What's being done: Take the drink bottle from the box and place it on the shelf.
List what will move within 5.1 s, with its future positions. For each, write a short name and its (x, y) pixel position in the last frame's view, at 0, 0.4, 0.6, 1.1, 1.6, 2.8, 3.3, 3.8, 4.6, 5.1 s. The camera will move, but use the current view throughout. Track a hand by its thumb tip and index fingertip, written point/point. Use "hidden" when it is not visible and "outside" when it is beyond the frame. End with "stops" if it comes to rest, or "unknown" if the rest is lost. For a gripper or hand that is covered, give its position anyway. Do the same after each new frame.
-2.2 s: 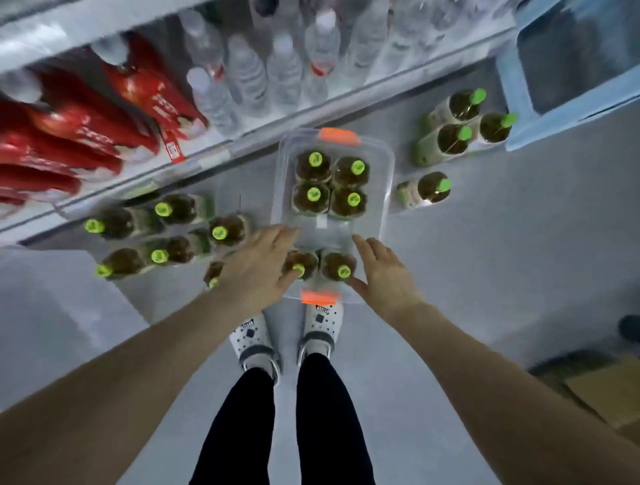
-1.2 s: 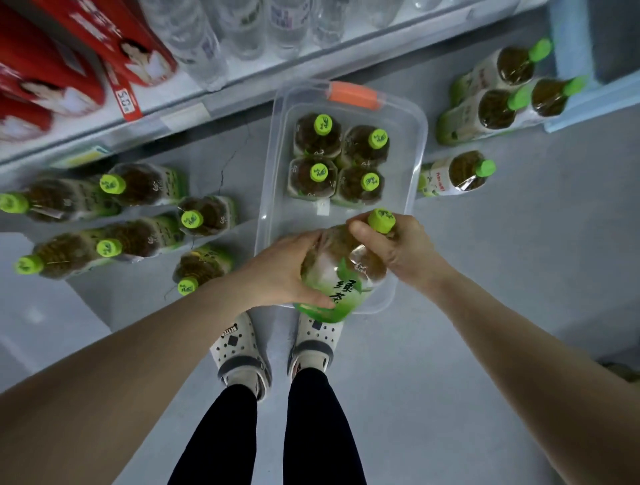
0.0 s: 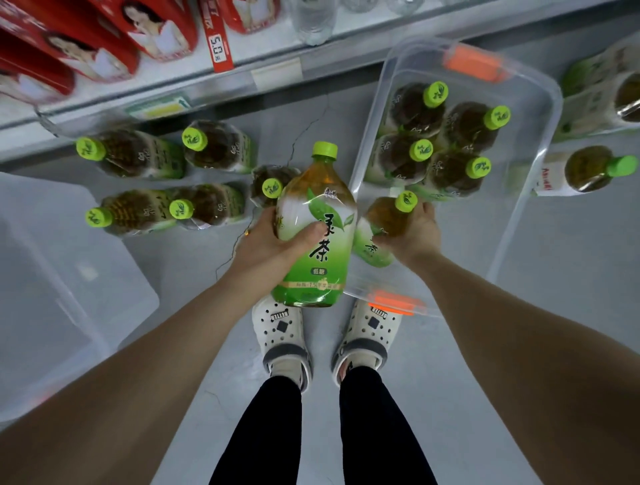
green tea bottle: (315, 230) (312, 282) hidden hidden hidden hidden hidden hidden hidden hidden
green tea bottle: (385, 228) (492, 277) outside hidden hidden hidden hidden hidden hidden hidden
left hand: (324, 225)/(301, 211) (339, 292)/(271, 233) unknown
right hand: (373, 240)/(406, 202) (478, 292)/(537, 243) unknown

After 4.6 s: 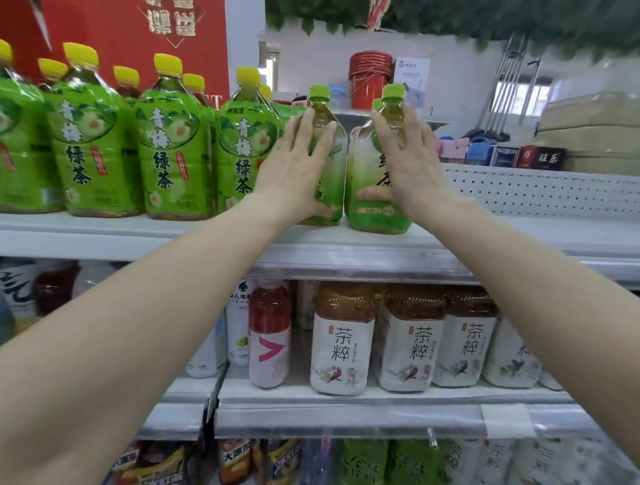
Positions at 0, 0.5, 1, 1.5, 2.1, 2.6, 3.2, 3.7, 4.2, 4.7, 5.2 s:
green tea bottle: (383, 165) (378, 165) (419, 161) stops
left hand: (334, 213)/(329, 118) (333, 211)/(332, 120) (439, 231)/(424, 165) outside/(576, 429) outside outside outside outside outside outside outside
right hand: (356, 195)/(376, 112) (358, 193)/(373, 123) (483, 239)/(484, 174) outside outside outside outside outside outside outside outside

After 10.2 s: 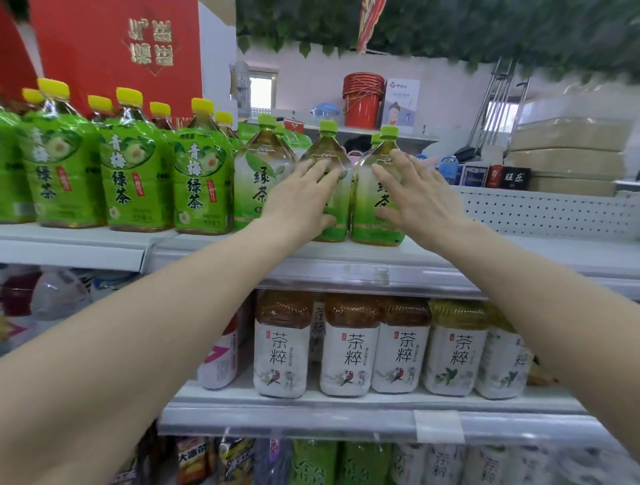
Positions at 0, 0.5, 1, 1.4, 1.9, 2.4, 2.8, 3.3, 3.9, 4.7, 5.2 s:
left hand: (336, 219)/(338, 161) (347, 337)/(362, 290) outside outside outside outside outside outside outside outside outside
right hand: (374, 209)/(377, 161) (442, 330)/(450, 270) outside outside outside outside outside outside outside outside outside

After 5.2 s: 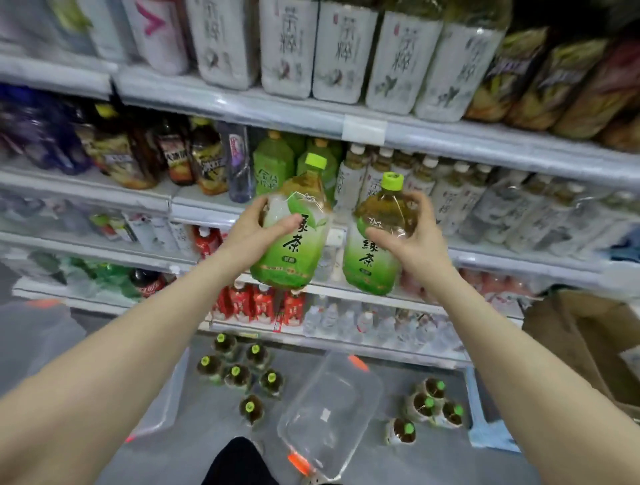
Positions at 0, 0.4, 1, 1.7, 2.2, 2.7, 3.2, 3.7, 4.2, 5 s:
green tea bottle: (293, 227) (287, 21) outside outside outside outside outside outside outside hidden
green tea bottle: (379, 238) (417, 21) outside outside outside hidden hidden hidden hidden hidden
left hand: (303, 215)/(274, 198) outside outside outside outside outside outside outside outside outside
right hand: (366, 233)/(397, 196) outside outside outside outside outside outside outside outside outside

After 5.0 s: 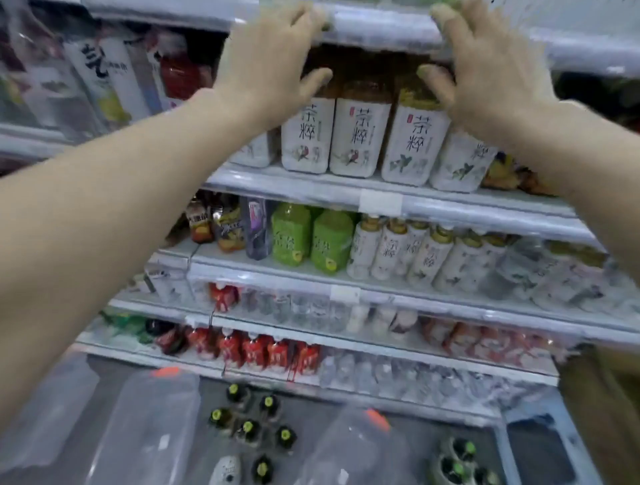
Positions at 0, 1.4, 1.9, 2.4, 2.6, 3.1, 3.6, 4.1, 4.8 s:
green tea bottle: (262, 469) (262, 469) (264, 467) (253, 475) (230, 471) (209, 424) (234, 334) (401, 234) outside
green tea bottle: (285, 437) (285, 437) (283, 433) (280, 432) (276, 437) (277, 436) (330, 389) (545, 285) outside
left hand: (326, 64)/(317, 17) (219, 460)/(229, 438) (250, 480)/(269, 451) outside/(249, 465) outside/(226, 459) (215, 434)/(212, 402) (246, 336)/(244, 286) (449, 220)/(398, 162) outside
right hand: (429, 63)/(444, 2) (271, 460)/(281, 435) (282, 451)/(294, 422) (276, 437)/(292, 425) (272, 439)/(288, 434) (274, 441)/(295, 434) (328, 381)/(373, 360) (554, 263)/(623, 213) outside

